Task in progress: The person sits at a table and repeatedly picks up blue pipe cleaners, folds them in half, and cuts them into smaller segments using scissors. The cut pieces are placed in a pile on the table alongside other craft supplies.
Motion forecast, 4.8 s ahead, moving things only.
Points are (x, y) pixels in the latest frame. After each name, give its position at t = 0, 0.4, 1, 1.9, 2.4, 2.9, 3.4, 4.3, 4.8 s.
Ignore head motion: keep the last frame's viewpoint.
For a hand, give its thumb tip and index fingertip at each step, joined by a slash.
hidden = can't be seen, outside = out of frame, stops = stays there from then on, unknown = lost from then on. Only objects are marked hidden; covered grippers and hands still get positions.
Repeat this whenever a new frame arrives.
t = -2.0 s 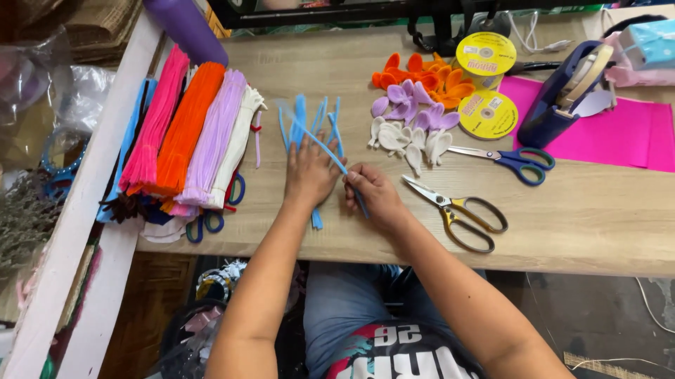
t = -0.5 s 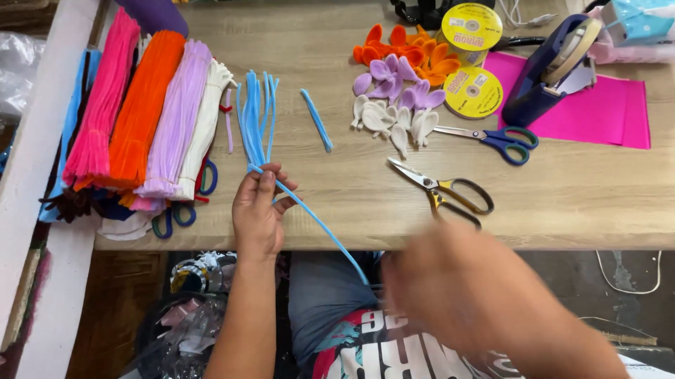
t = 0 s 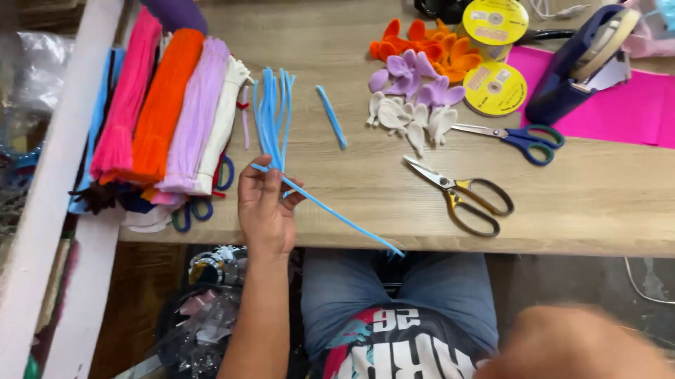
yellow-handled scissors: (452, 188) (452, 188) (452, 188) (452, 188) (452, 188) (452, 188) (452, 188) (418, 218) (390, 243)
blue pipe cleaner: (329, 210) (329, 206) (379, 232) (376, 214) (351, 198) (355, 194) (356, 220) (344, 213) (350, 199)
left hand: (274, 170)/(267, 160) (265, 171)/(267, 163) (310, 191)/(311, 181) (344, 192)/(344, 184) (306, 182)/(308, 178) (305, 184)/(307, 181) (328, 205)/(316, 180) (347, 195)/(355, 191) (355, 199)/(364, 203)
right hand: (429, 302)/(413, 257) (400, 249)/(388, 228) (435, 229)/(423, 221) (379, 223)/(376, 207) (395, 215)/(392, 205) (398, 205)/(402, 193) (388, 216)/(386, 211) (432, 235)/(422, 226) (403, 258)/(385, 264)

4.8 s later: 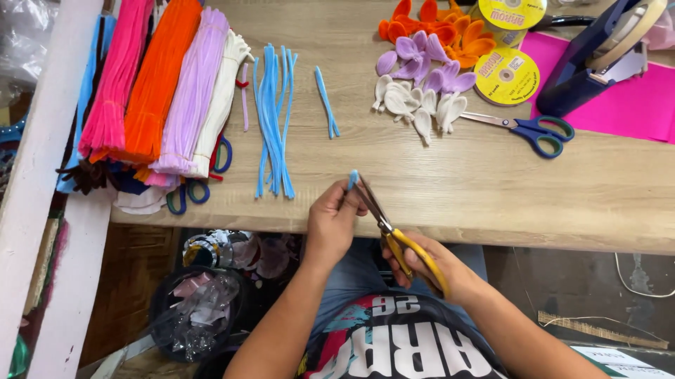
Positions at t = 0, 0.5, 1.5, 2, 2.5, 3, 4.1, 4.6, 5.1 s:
yellow-handled scissors: (392, 234) (394, 223) (463, 181) (453, 175) stops
blue pipe cleaner: (352, 187) (366, 192) (317, 95) (317, 95) hidden hidden hidden hidden hidden
blue pipe cleaner: hidden hidden hidden (278, 102) (385, 192) (420, 181) (387, 206) (366, 184) (365, 183)
left hand: (357, 188)/(367, 192) (373, 191)/(379, 191) (290, 118)/(281, 117) (276, 104)/(278, 106) (377, 192)/(381, 181) (324, 206)/(327, 202) (359, 185)/(358, 176) (319, 167)/(320, 164) (313, 172)/(314, 170)
right hand: (405, 250)/(386, 255) (400, 238)/(389, 248) (447, 197)/(452, 206) (465, 197)/(476, 174) (405, 165)/(391, 157) (501, 150)/(491, 143) (388, 208)/(390, 192) (413, 201)/(412, 192) (417, 195)/(412, 187)

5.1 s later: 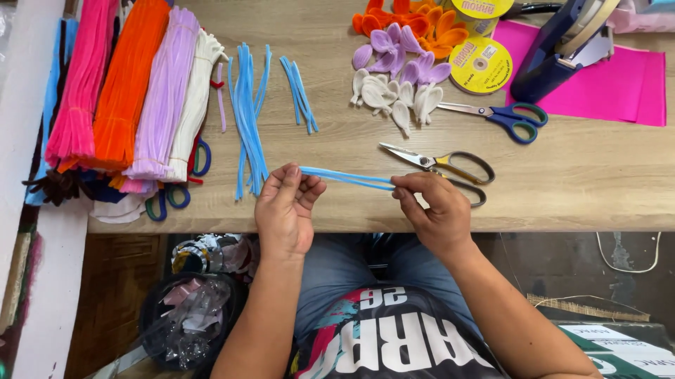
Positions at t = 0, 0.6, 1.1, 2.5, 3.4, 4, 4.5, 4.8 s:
yellow-handled scissors: (433, 165) (433, 165) (436, 167) (406, 209) (477, 169) stops
blue pipe cleaner: (347, 178) (362, 206) (346, 211) (331, 174) hidden hidden hidden hidden
blue pipe cleaner: hidden hidden hidden hidden hidden (244, 103) (193, 79) (225, 105)
left hand: (294, 170)/(295, 168) (374, 208)/(375, 198) (341, 181)/(368, 196) (324, 175)/(341, 190) (266, 126)/(252, 118) (261, 107)/(252, 106) (193, 80)/(195, 81) (217, 82)/(204, 70)
right hand: (399, 187)/(393, 179) (387, 199)/(382, 196) (448, 188)/(457, 164) (408, 222)/(400, 227) (492, 190)/(499, 164) (481, 182)/(483, 164) (454, 190)/(450, 177) (428, 199)/(425, 185)

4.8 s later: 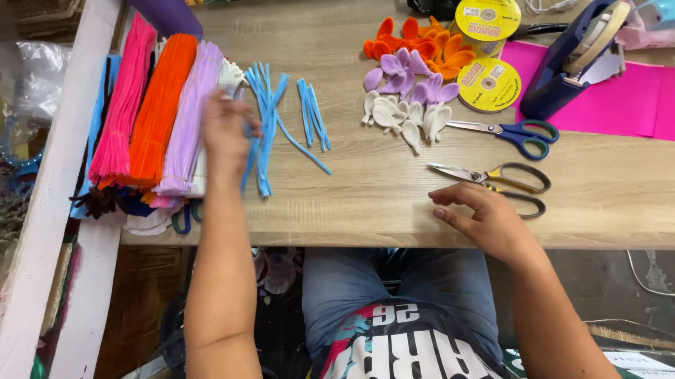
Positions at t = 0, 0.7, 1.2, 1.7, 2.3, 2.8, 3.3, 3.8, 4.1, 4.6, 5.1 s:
blue pipe cleaner: (245, 124) (367, 202) (420, 201) (394, 232) (382, 242) (379, 236) (364, 203) (356, 194) (360, 193) (365, 215) (356, 210)
left hand: (238, 104)/(227, 94) (368, 202)/(372, 198) (335, 227)/(340, 223) (353, 211)/(348, 199) (372, 213)/(373, 201) (364, 203)/(366, 195) (333, 175)/(333, 173) (316, 174)/(318, 172) (316, 177)/(317, 176) (317, 192)/(304, 175) (360, 204)/(370, 209)
right hand: (435, 211)/(433, 198) (411, 194)/(402, 177) (479, 174)/(467, 162) (414, 219)/(425, 184) (382, 223)/(380, 211) (380, 224)/(381, 204) (383, 226)/(382, 203) (397, 217)/(396, 205) (402, 212)/(402, 199) (413, 208)/(409, 203) (507, 195)/(509, 172)

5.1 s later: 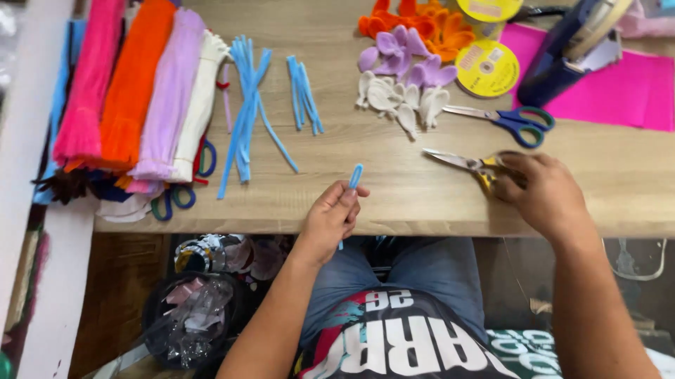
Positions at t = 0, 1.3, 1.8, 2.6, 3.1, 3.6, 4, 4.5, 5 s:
yellow-handled scissors: (482, 167) (390, 214) (432, 203) (506, 179) (500, 166) stops
blue pipe cleaner: (350, 197) (361, 188) (345, 174) hidden hidden hidden hidden hidden hidden
blue pipe cleaner: hidden hidden hidden hidden (243, 127) (206, 117) (327, 175) (400, 194) (388, 232)
left hand: (354, 190)/(364, 196) (358, 188)/(368, 192) (342, 183)/(352, 188) (286, 85)/(275, 66) (279, 133)/(261, 138) (209, 101)/(208, 110) (326, 211)/(329, 205) (320, 221)/(322, 218) (335, 187)/(338, 180)
right hand: (501, 182)/(503, 159) (409, 227)/(380, 239) (425, 215)/(425, 228) (517, 200)/(526, 185) (514, 176)/(525, 162) (483, 196)/(479, 184) (361, 213)/(348, 202) (458, 162)/(434, 162) (426, 179)/(433, 158)

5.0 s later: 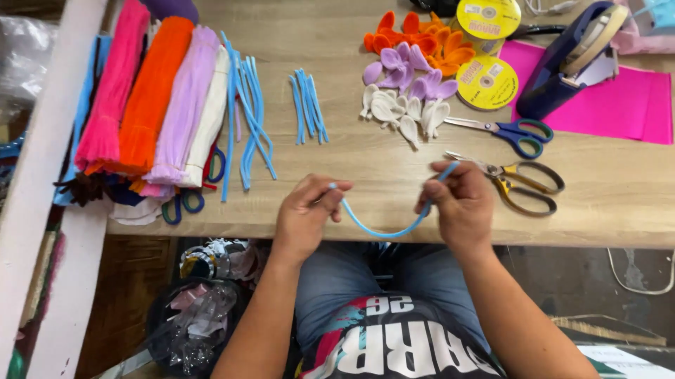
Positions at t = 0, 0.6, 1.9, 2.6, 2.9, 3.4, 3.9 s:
yellow-handled scissors: (500, 173) (500, 173) (500, 173) (500, 173) (500, 170) (468, 200) (394, 235)
blue pipe cleaner: (391, 235) (384, 224) (363, 184) (377, 211) (361, 215) (350, 201) (359, 198)
left hand: (340, 191)/(344, 184) (371, 191)/(378, 178) (322, 163)/(327, 159) (370, 205)/(365, 177) (371, 200)/(380, 204) (339, 181)/(363, 191) (352, 183)/(371, 195)
right hand: (429, 184)/(436, 164) (377, 201)/(378, 194) (400, 207)/(400, 192) (398, 208)/(395, 203) (496, 178)/(495, 159) (482, 219)/(471, 217) (406, 250)/(387, 257)

